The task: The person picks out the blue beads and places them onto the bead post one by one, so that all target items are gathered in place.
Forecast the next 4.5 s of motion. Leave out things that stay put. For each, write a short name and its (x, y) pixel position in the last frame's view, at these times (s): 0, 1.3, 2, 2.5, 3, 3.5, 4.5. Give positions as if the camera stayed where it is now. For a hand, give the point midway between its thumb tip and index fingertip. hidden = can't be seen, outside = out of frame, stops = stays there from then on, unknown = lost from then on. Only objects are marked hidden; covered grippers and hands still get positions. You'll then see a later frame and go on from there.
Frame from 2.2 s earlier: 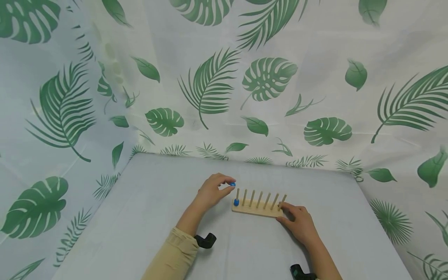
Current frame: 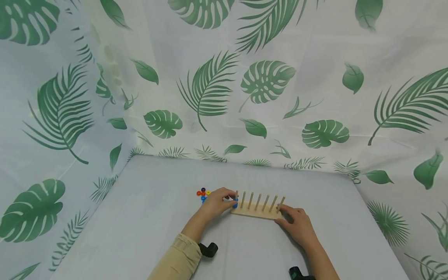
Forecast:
blue bead: hidden (205, 207) (204, 204) (203, 205) (203, 205) (202, 203) (212, 195)
left hand: (245, 199) (219, 193) (211, 204) (210, 205) (211, 205) (210, 204) (221, 196)

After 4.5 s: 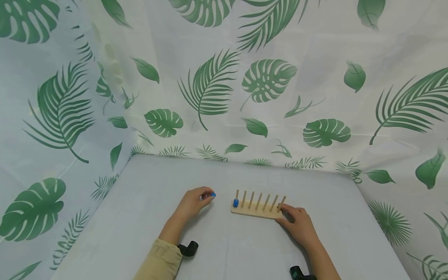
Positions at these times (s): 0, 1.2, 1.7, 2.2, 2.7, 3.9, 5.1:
blue bead: (213, 194) (235, 187) (238, 189) (237, 192) (236, 197) stops
left hand: (221, 196) (243, 188) (246, 189) (246, 192) (245, 196) (244, 198) (211, 196)

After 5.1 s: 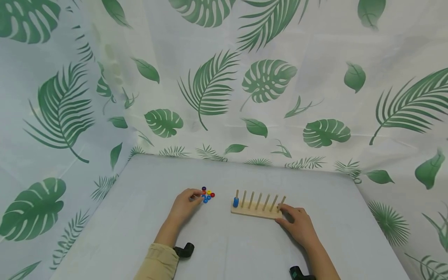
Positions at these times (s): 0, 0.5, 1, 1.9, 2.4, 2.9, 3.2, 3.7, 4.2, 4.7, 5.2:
blue bead: (205, 201) (206, 201) (205, 201) (204, 201) (205, 199) (207, 196) (213, 195) (224, 189) (232, 187) (236, 189) (237, 192)
left hand: (211, 196) (212, 201) (212, 201) (212, 201) (213, 200) (215, 197) (221, 196) (232, 190) (240, 188) (245, 190) (246, 193)

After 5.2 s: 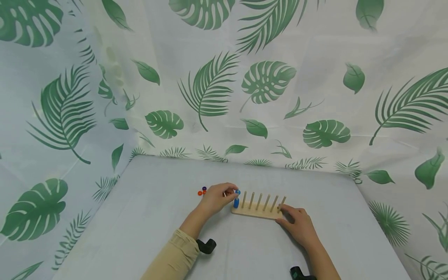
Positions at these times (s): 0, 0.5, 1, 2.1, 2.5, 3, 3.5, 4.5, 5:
left hand: (246, 193) (245, 196) (245, 197) (240, 199) (227, 197) (213, 197) (211, 197) (213, 200) (213, 201)

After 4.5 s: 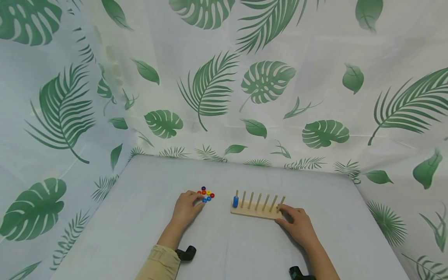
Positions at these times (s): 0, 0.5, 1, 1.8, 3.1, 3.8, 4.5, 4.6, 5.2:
blue bead: (204, 200) (204, 201) (204, 202) (209, 196) (235, 188) (237, 193) (236, 196) stops
left hand: (212, 200) (212, 201) (212, 202) (216, 196) (243, 189) (245, 193) (244, 196) stops

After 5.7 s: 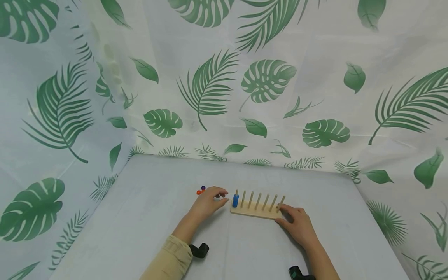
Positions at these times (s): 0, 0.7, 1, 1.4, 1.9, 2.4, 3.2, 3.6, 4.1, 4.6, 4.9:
blue bead: (209, 198) (209, 198) (209, 198) (209, 198) (209, 199) (209, 200) (210, 199) (214, 197) (219, 194) (228, 189) (232, 188)
left hand: (236, 196) (218, 198) (215, 198) (215, 198) (216, 199) (217, 200) (218, 199) (222, 198) (227, 195) (236, 189) (241, 188)

